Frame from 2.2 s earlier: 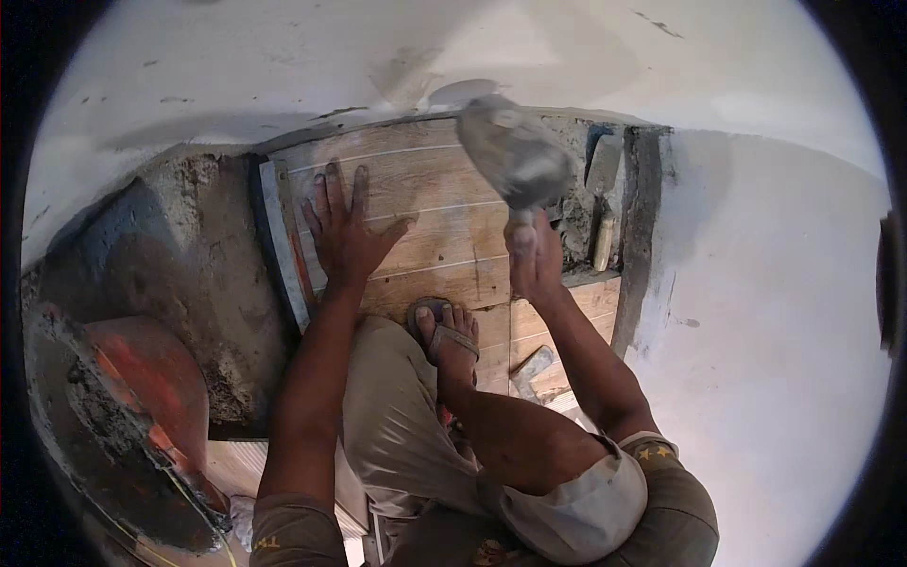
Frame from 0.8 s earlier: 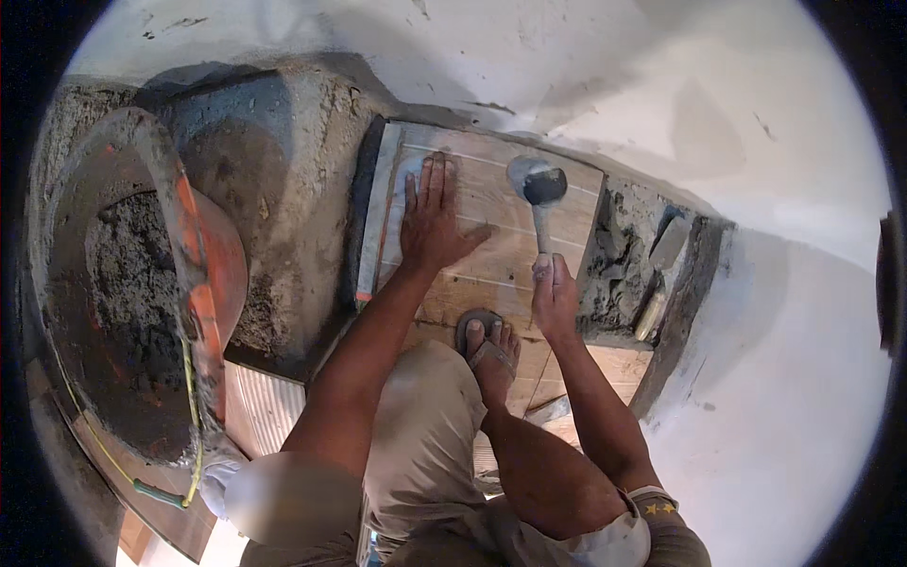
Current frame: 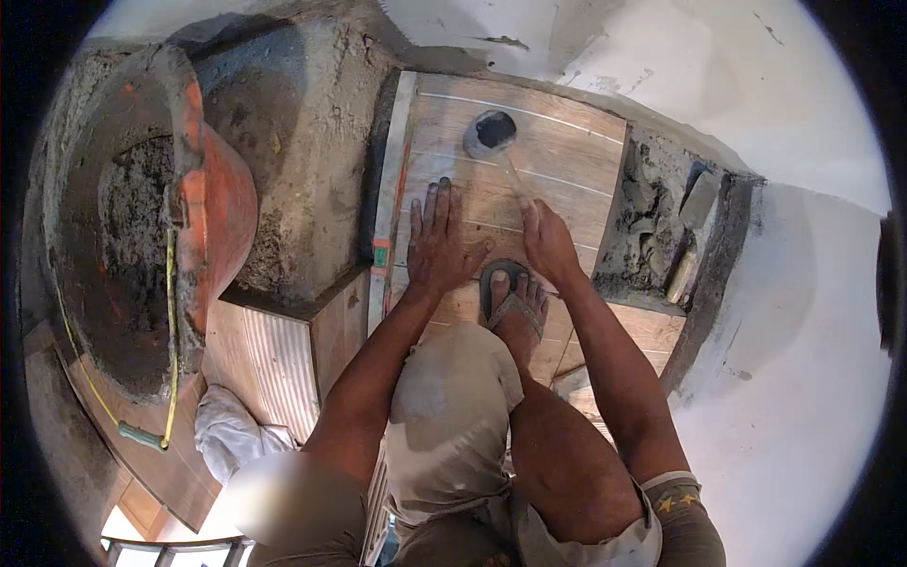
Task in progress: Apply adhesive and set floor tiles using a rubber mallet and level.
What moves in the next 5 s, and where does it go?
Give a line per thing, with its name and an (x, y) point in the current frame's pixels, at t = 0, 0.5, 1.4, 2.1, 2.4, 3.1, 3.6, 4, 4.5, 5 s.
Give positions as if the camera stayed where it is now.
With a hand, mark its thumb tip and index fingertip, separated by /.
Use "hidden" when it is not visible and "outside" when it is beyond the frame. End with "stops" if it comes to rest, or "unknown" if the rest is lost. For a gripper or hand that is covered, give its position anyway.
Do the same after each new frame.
rubber mallet with wooden handle: (496, 143) (610, 147) (613, 134) (617, 158) (496, 106) (512, 115) (596, 154) (599, 146) (525, 119) (541, 105)
right hand: (527, 208)/(528, 208) (599, 209)/(594, 217) (599, 214)/(587, 221) (583, 219)/(572, 224) (524, 181)/(532, 189) (537, 185)/(534, 195) (609, 227)/(612, 232) (602, 225)/(597, 230) (545, 179)/(554, 186) (554, 180)/(559, 190)

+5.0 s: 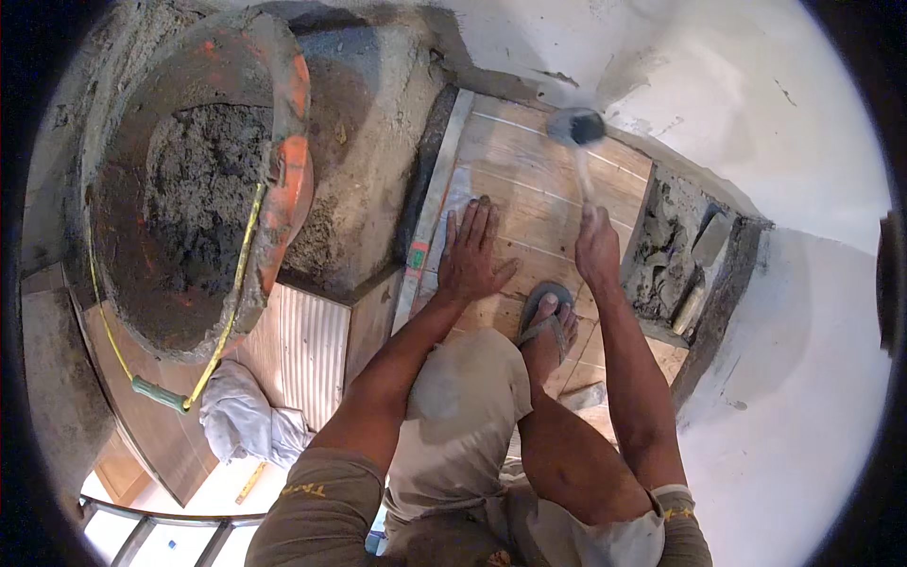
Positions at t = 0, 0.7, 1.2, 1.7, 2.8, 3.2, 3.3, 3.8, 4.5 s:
rubber mallet with wooden handle: (578, 137) (559, 143) (562, 144) (580, 147) (578, 144) (578, 145) (568, 142) (640, 177) (550, 116)
right hand: (583, 209)/(585, 218) (571, 207)/(575, 215) (572, 213)/(576, 216) (578, 221)/(577, 227) (590, 210)/(592, 219) (588, 213)/(590, 219) (582, 212)/(586, 219) (601, 224)/(603, 224) (558, 197)/(567, 195)

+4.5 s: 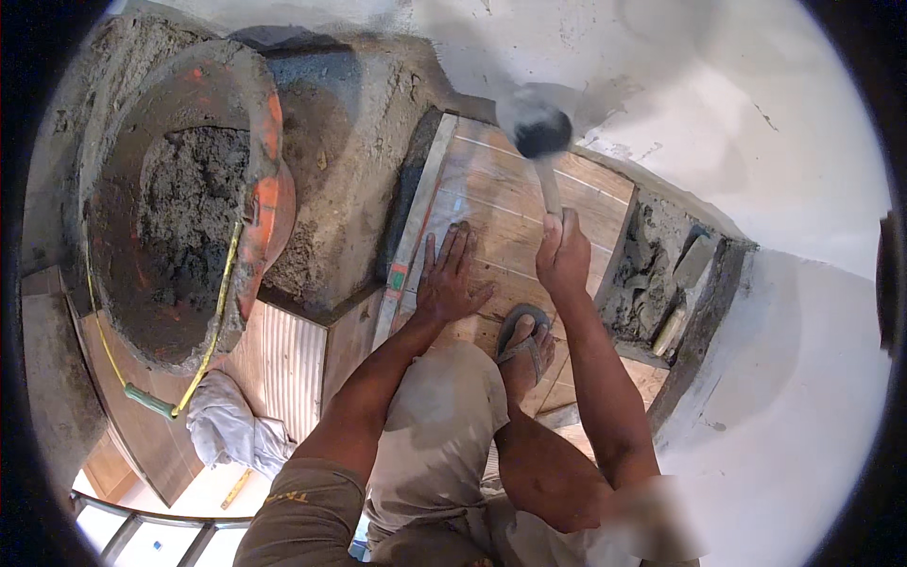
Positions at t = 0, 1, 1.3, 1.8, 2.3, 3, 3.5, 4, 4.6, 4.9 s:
rubber mallet with wooden handle: (537, 139) (531, 172) (570, 186) (587, 208) (646, 353) (641, 321) (579, 215) (617, 154) (542, 154) (555, 153)
metal spirit level with red markings: (400, 269) (400, 269) (400, 269) (400, 269) (400, 259) (411, 252) (410, 264) stops
left hand: (493, 288)/(471, 233) (493, 284)/(475, 231) (489, 283)/(474, 230) (486, 280)/(472, 231) (401, 274)/(376, 242) (429, 277)/(412, 246) (507, 307)/(502, 254) (513, 296)/(507, 244) (530, 258)/(509, 199) (532, 261)/(507, 198)
right hand: (542, 219)/(552, 217) (553, 244)/(559, 247) (575, 263)/(579, 268) (590, 286)/(587, 294) (607, 397)/(604, 402) (609, 375)/(604, 384) (588, 296)/(587, 301) (598, 246)/(583, 242) (555, 231)/(561, 229) (556, 237)/(563, 233)

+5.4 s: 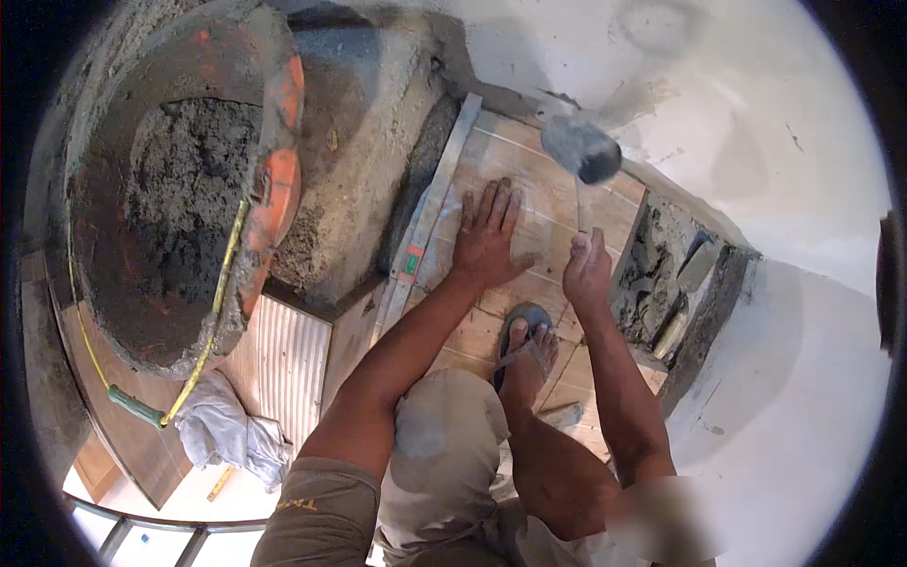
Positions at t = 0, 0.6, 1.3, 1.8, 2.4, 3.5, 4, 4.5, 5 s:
rubber mallet with wooden handle: (581, 162) (567, 175) (564, 195) (601, 230) (656, 317) (642, 393) (635, 347) (632, 321) (636, 318)
metal spirit level with red markings: (412, 259) (412, 259) (412, 259) (412, 259) (375, 257) (400, 258) (420, 259) (397, 260) (407, 265)
left hand: (531, 267)/(514, 202) (537, 260)/(516, 194) (524, 280)/(507, 226) (424, 377)/(420, 355) (369, 378)/(344, 367) (407, 342)/(393, 306) (414, 318)/(404, 281) (388, 372)/(368, 330) (397, 370)/(367, 330)
right hand: (574, 244)/(579, 239) (575, 252)/(581, 250) (582, 267)/(589, 266) (605, 307)/(602, 313) (637, 379)/(622, 389) (622, 420)/(611, 434) (619, 386)/(610, 399) (617, 364)/(608, 380) (621, 361)/(614, 375)

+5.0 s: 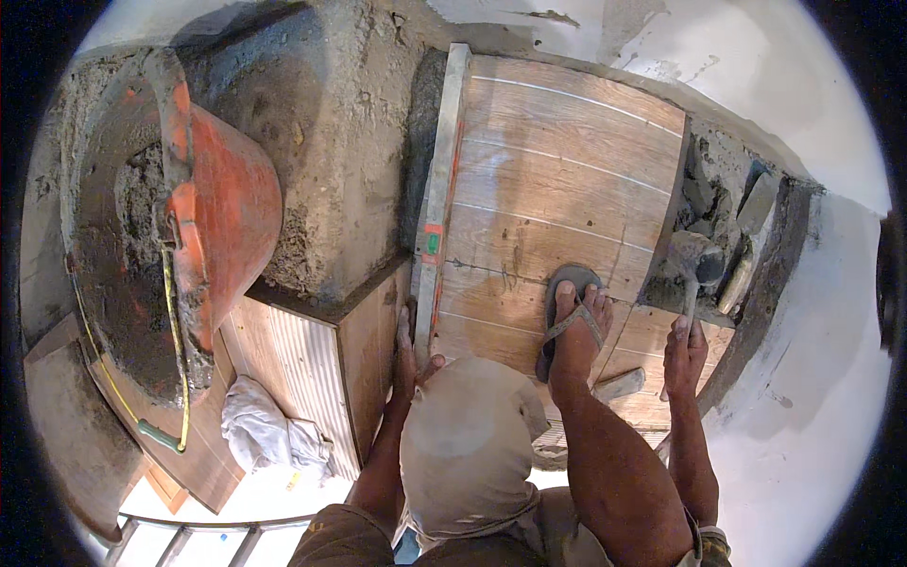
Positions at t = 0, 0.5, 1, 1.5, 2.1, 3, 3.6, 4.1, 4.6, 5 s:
rubber mallet with wooden handle: (694, 268) (670, 255) (657, 132) (579, 95) (582, 122) (701, 134) (748, 158) (696, 140) (681, 148) (682, 123)
left hand: (441, 350)/(405, 312) (462, 329)/(437, 299) (558, 215)/(513, 160) (568, 221)/(521, 160) (563, 235)/(519, 178) (564, 254)/(534, 191) (567, 255)/(540, 193) (546, 254)/(519, 196) unknown
right hand: (682, 320)/(675, 337) (661, 315)/(656, 325) (639, 207)/(627, 205) (597, 162)/(605, 167) (599, 183)/(609, 183) (670, 191)/(655, 195) (705, 206)/(683, 211) (688, 194)/(659, 209) (682, 200)/(667, 226) (680, 184)/(659, 209)

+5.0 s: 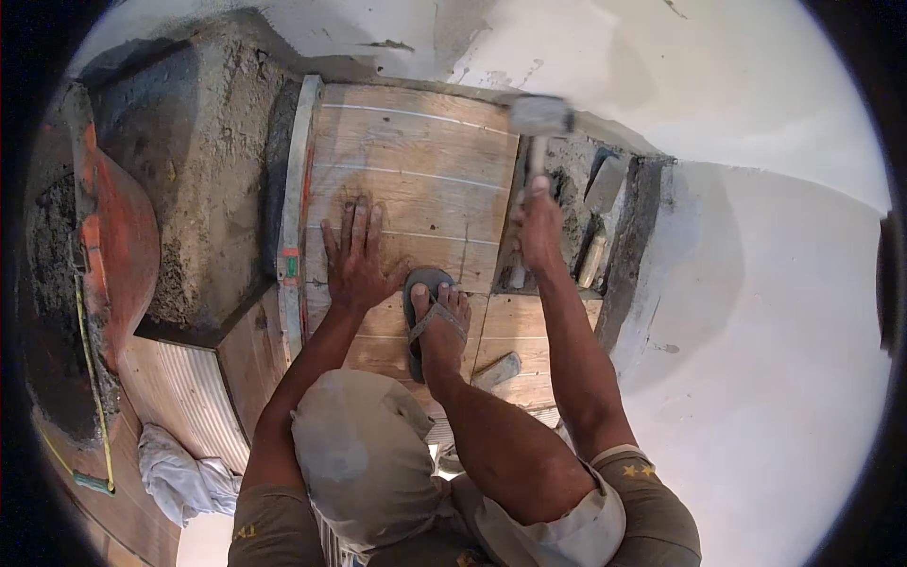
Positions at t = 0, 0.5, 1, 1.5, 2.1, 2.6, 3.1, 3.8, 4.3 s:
rubber mallet with wooden handle: (540, 125) (619, 176) (551, 131) (532, 155) (612, 173) (529, 140) (493, 155) (480, 162) (560, 174)
left hand: (406, 258)/(376, 206) (440, 257)/(412, 202) (420, 262)/(389, 211) (436, 262)/(408, 209) (446, 258)/(419, 204) (418, 260)/(391, 211) (438, 251)/(415, 203) (423, 253)/(399, 206) (440, 247)/(405, 199)
right hand: (539, 180)/(521, 206) (567, 218)/(543, 227) (528, 193)/(507, 218) (557, 204)/(532, 220) (562, 214)/(541, 218) (518, 205)/(497, 219) (496, 230)/(506, 224) (478, 222)/(479, 227) (528, 234)/(517, 245)

